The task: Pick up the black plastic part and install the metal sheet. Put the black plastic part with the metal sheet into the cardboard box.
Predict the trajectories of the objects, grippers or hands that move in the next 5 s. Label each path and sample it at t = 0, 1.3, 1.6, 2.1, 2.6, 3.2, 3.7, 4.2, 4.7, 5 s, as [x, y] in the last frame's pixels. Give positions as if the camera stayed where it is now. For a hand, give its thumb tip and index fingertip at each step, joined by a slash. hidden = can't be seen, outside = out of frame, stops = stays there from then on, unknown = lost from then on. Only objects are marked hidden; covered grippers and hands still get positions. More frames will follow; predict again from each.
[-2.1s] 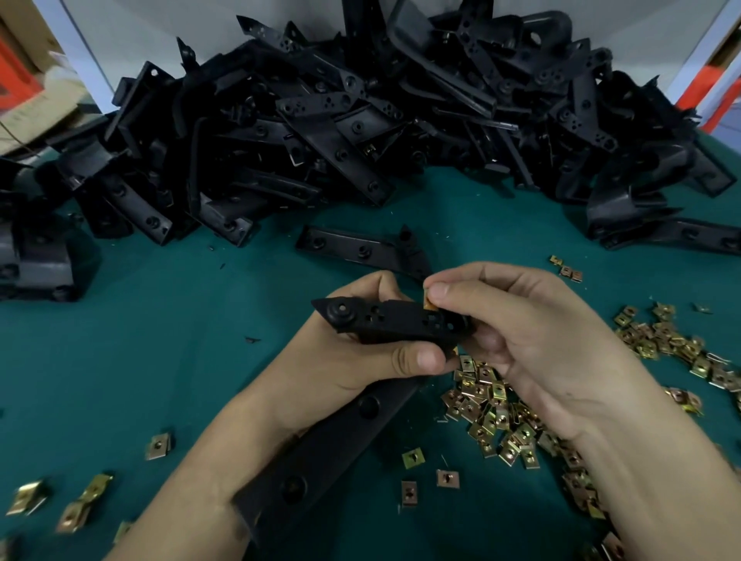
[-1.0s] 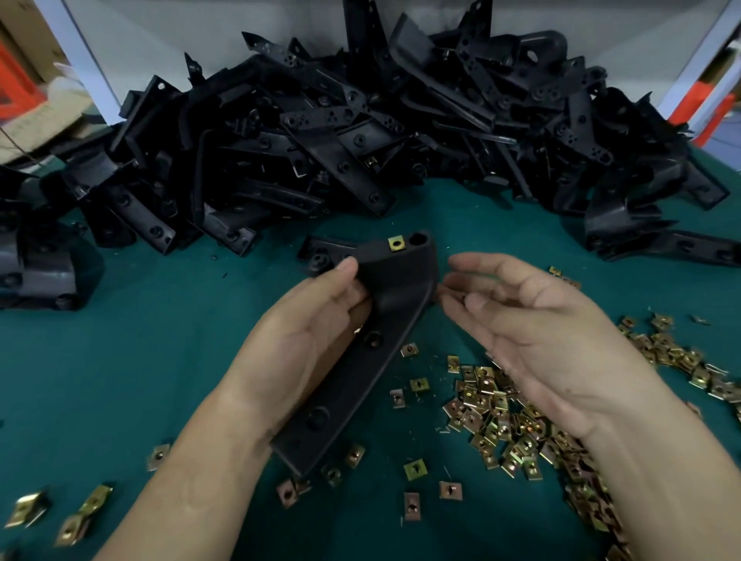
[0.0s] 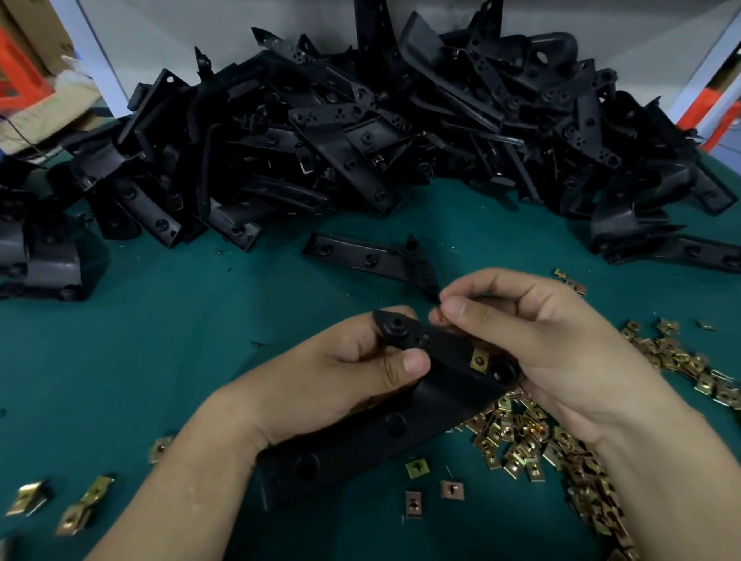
black angled plastic bracket: [399, 416] [403, 434] [407, 432] [404, 405] [397, 395] [394, 333] outside hidden hidden hidden
brass metal clip: [479, 360] [490, 388] [493, 382] [481, 356] [464, 317] [450, 234] outside hidden hidden hidden
copper-toned metal clip: hidden [437, 344] [441, 340] [429, 324] [415, 309] [386, 237] outside hidden hidden hidden
left hand: [424, 350]/[431, 359] [431, 377]/[406, 371] [436, 372]/[407, 369] [429, 349]/[415, 341] [421, 323]/[418, 299] [392, 271]/[387, 233] [654, 358]/[649, 305] unknown
right hand: [454, 312]/[437, 298] [446, 344]/[431, 342] [448, 338]/[428, 334] [441, 317]/[417, 312] [427, 323]/[418, 278] [431, 268]/[443, 223] outside unknown

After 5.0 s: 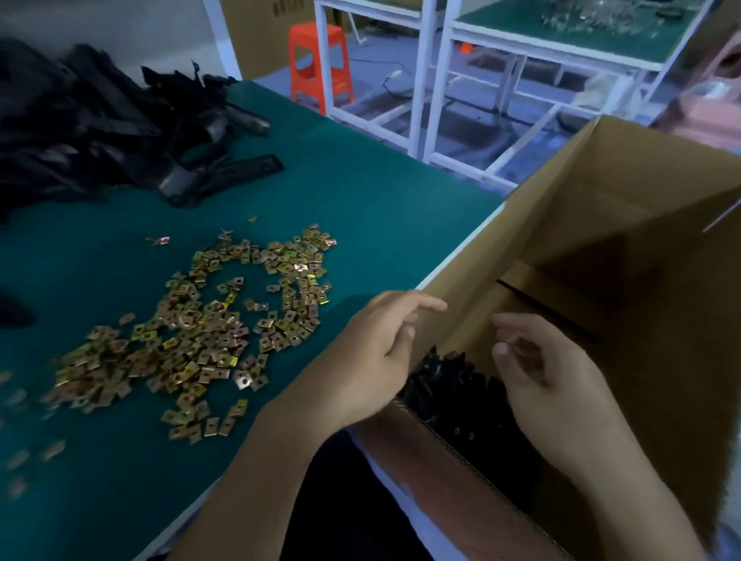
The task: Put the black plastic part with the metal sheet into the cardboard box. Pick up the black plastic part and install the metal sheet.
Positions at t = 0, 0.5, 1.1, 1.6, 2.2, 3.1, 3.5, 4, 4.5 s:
brass metal clip: hidden hidden hidden hidden [163, 335] [10, 338] outside outside outside
left hand: [408, 325]/[450, 307] outside outside outside outside outside outside outside/[12, 337] outside/[28, 346]
right hand: [497, 343]/[486, 314] [49, 376]/[56, 303] outside outside [167, 332]/[155, 328] [17, 347]/[11, 344] outside outside outside

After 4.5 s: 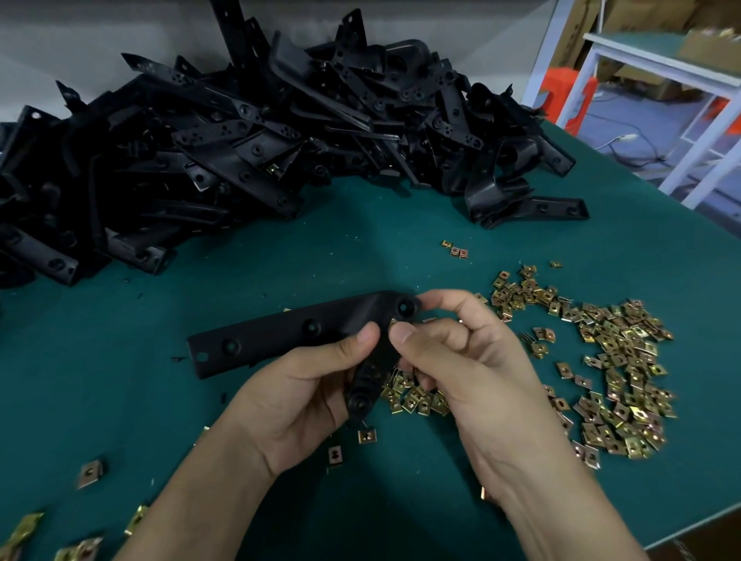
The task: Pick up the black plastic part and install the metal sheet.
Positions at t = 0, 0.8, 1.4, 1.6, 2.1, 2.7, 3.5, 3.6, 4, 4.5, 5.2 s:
black angled plastic bracket: [322, 326] [332, 320] [319, 318] [314, 316] [304, 315] [301, 315] [314, 321] [316, 321] [376, 299] [699, 340] outside
brass metal clip: [395, 325] [401, 317] [390, 306] [386, 300] [376, 288] [373, 285] [395, 305] [395, 305] [452, 297] outside outside
copper-toned metal clip: hidden [535, 339] [453, 336] [394, 341] [378, 338] [374, 336] [371, 350] [370, 350] [425, 337] hidden hidden
left hand: [390, 334]/[410, 331] [382, 337]/[391, 321] [375, 328]/[381, 309] [367, 309]/[387, 311] [354, 292]/[393, 312] [348, 297]/[390, 309] [375, 310]/[410, 315] [377, 310]/[410, 316] [338, 298]/[339, 268] [540, 327]/[523, 280] outside
right hand: [393, 328]/[407, 304] [545, 341]/[535, 321] [457, 338]/[447, 321] [399, 358]/[395, 338] [392, 347]/[379, 336] [384, 343]/[376, 334] [374, 359]/[382, 325] [373, 357]/[383, 329] [422, 341]/[443, 295] [721, 428]/[710, 368] outside

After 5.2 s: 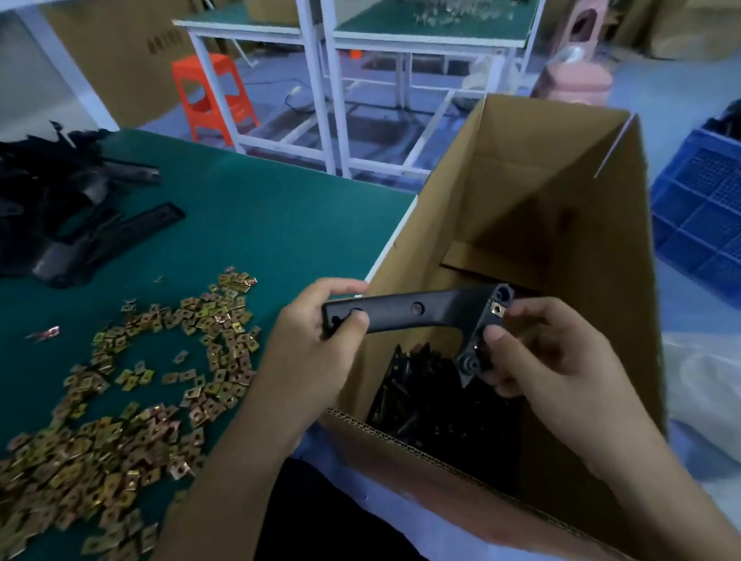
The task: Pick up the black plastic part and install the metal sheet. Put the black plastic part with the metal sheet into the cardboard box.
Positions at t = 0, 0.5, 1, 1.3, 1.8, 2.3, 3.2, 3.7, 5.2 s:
left hand: [360, 314]/[372, 289] [350, 322]/[366, 319] outside outside outside outside outside outside outside
right hand: [493, 329]/[499, 313] [454, 353]/[446, 332] outside outside outside outside outside outside outside

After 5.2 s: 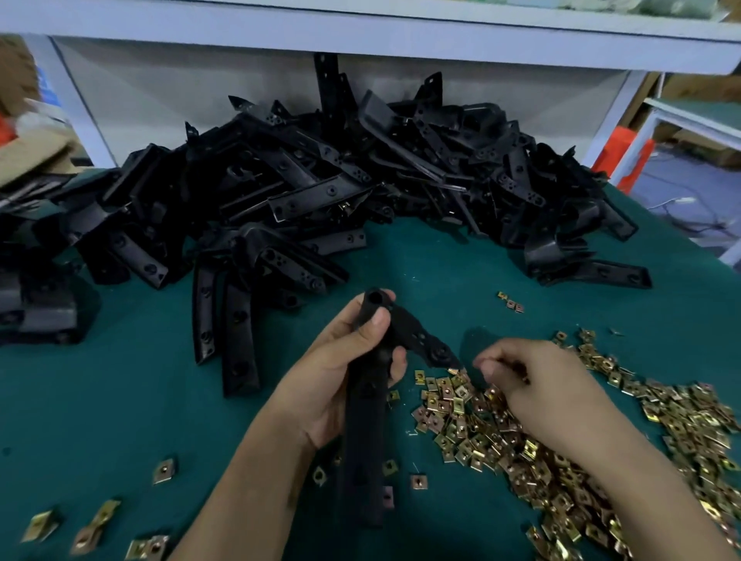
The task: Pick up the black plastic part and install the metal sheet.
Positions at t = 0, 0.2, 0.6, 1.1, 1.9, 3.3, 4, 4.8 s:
copper-toned metal clip: hidden hidden [425, 321] [427, 334] [388, 312] [403, 321] [402, 320] [394, 312]
copper-toned metal clip: hidden hidden hidden hidden hidden hidden [438, 348] [419, 345]
left hand: [393, 320]/[403, 306] [399, 325]/[410, 303] [407, 329]/[407, 301] [416, 346]/[419, 319] [385, 317]/[388, 300] [407, 348]/[406, 315] [410, 348]/[405, 309] [398, 339]/[389, 305]
right hand: [481, 363]/[471, 370] [476, 339]/[462, 334] [440, 319]/[423, 318] [432, 340]/[425, 317] [435, 394]/[432, 369] [457, 329]/[452, 319] [448, 346]/[442, 342] [429, 325]/[426, 358]

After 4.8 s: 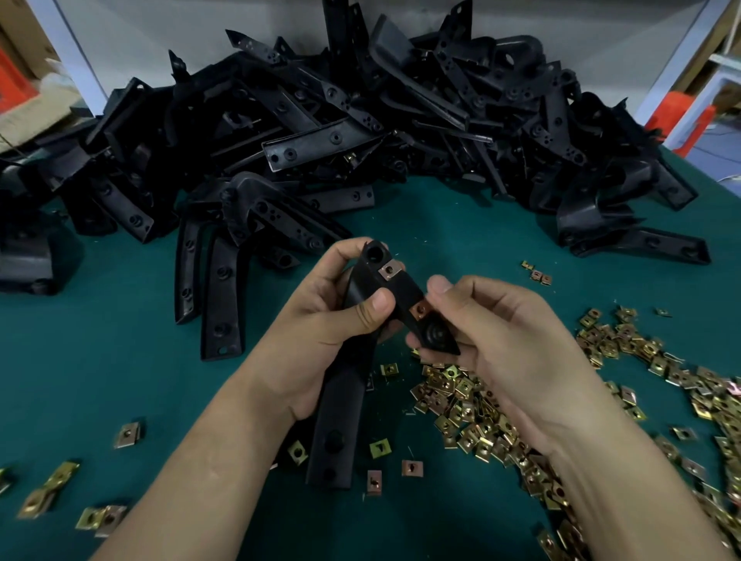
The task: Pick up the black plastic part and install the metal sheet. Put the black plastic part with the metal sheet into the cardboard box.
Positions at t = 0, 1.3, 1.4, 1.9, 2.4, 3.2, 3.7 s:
black angled plastic bracket: [353, 353] [424, 266] [466, 282] outside outside hidden hidden
copper-toned metal clip: [391, 270] [497, 212] [550, 232] outside hidden hidden hidden
copper-toned metal clip: [420, 310] [508, 266] [562, 290] outside hidden hidden hidden
left hand: [395, 302]/[387, 261] [422, 336]/[442, 245] [452, 352]/[487, 262] outside outside outside [312, 358]/[300, 313]
right hand: [432, 284]/[428, 326] [524, 224]/[508, 209] [566, 235]/[556, 222] outside unknown

